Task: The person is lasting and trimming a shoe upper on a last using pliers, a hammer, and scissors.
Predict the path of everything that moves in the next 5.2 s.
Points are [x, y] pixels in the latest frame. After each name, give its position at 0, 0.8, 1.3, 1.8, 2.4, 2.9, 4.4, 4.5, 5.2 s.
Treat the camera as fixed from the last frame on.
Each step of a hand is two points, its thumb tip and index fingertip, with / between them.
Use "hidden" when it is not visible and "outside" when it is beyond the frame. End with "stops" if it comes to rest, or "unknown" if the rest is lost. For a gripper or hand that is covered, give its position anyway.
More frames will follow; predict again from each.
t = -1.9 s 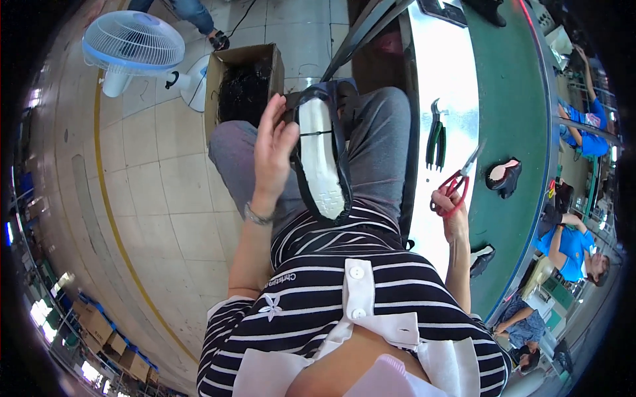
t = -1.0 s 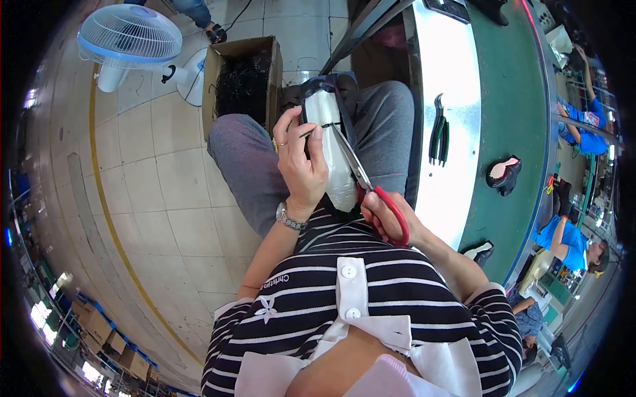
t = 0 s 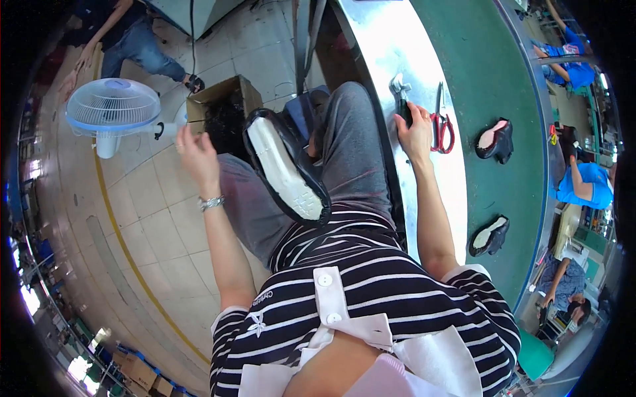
black shoe upper on last with white insole: [284, 167] [313, 98] [308, 95] [325, 110] [318, 108] [314, 110] [314, 104] [314, 110] [310, 104]
green-handled lasting pliers: [403, 107] [420, 107] [367, 101] [362, 120] [377, 65] [354, 80] [332, 97] [324, 87] [306, 94]
left hand: [203, 134]/[191, 126] [322, 85]/[316, 67] [306, 56]/[295, 67] [331, 130]/[323, 87] [334, 125]/[324, 93] [333, 125]/[323, 93] [316, 113]/[304, 92] [302, 122]/[291, 97] [313, 128]/[297, 101]
right hand: [397, 117]/[410, 104] [408, 109]/[416, 85] [361, 112]/[352, 80] [360, 136]/[357, 98] [370, 83]/[376, 39] [363, 94]/[355, 56] [353, 106]/[331, 66] [343, 102]/[331, 51] [324, 111]/[319, 63]

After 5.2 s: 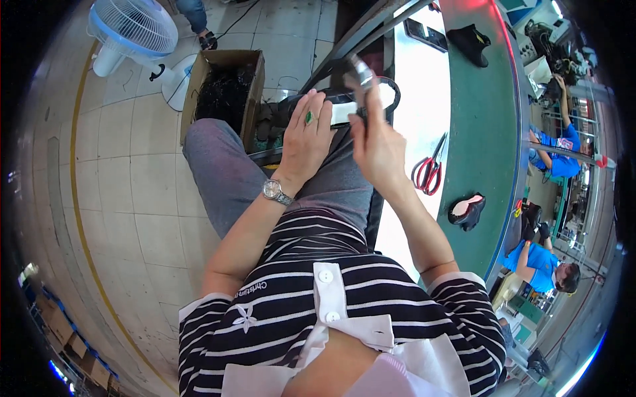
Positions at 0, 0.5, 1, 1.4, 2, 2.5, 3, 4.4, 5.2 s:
black shoe upper on last with white insole: [340, 107] [338, 107] [286, 146] [291, 158] [301, 158] stops
green-handled lasting pliers: [364, 99] [345, 104] [362, 155] [323, 172] [325, 177] [317, 111] [306, 131] [307, 162] [310, 179]
left hand: [328, 130]/[328, 100] [315, 135]/[296, 82] [289, 169]/[263, 142] [269, 164]/[270, 157] [280, 139]/[294, 122] [294, 137]/[291, 114] [300, 147]/[290, 115] [289, 168]/[280, 140] [298, 191]/[279, 138]
right hand: [355, 119]/[374, 77] [345, 120]/[344, 76] [357, 169]/[357, 134] [330, 188]/[307, 147] [335, 192]/[305, 158] [329, 125]/[299, 95] [312, 142]/[284, 105] [324, 180]/[278, 144] [333, 188]/[295, 162]

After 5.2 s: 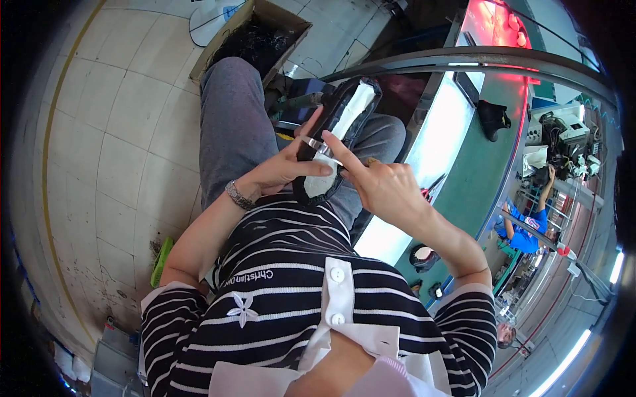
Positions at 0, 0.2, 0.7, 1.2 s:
green-handled lasting pliers: [340, 162] [337, 166] [321, 212] [333, 184]
left hand: [330, 169]/[321, 109] [328, 190]/[321, 115] [316, 196]/[320, 164] [318, 204]/[321, 182]
right hand: [356, 180]/[335, 139] [343, 178]/[326, 137] [343, 218]/[304, 202] [348, 194]/[322, 158]

